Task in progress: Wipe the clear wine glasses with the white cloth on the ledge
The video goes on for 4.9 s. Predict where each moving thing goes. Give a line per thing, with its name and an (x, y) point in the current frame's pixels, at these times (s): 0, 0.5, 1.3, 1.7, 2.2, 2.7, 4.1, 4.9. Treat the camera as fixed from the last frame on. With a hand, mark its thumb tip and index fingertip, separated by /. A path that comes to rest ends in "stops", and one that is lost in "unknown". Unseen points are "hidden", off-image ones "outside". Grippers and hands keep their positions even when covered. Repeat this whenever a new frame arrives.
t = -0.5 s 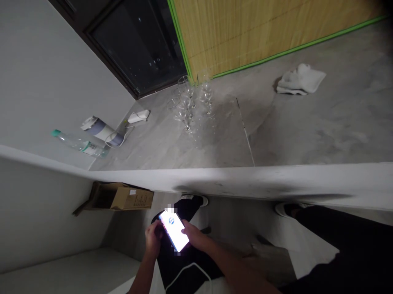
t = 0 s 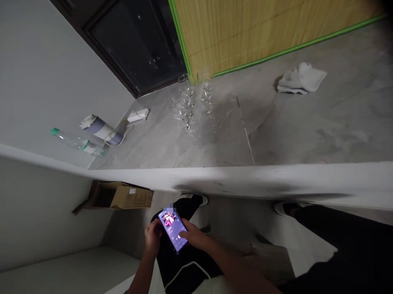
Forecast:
black smartphone: (173, 229) (174, 230) (173, 228) (174, 229) (173, 228) (174, 229) (167, 222) (112, 165)
right hand: (181, 235)/(176, 225) (180, 247)/(176, 224) (181, 235)/(177, 227) (182, 234)/(177, 228) (181, 234)/(177, 227) (183, 232)/(177, 228) (175, 232)/(166, 224) (323, 32)/(299, 35)

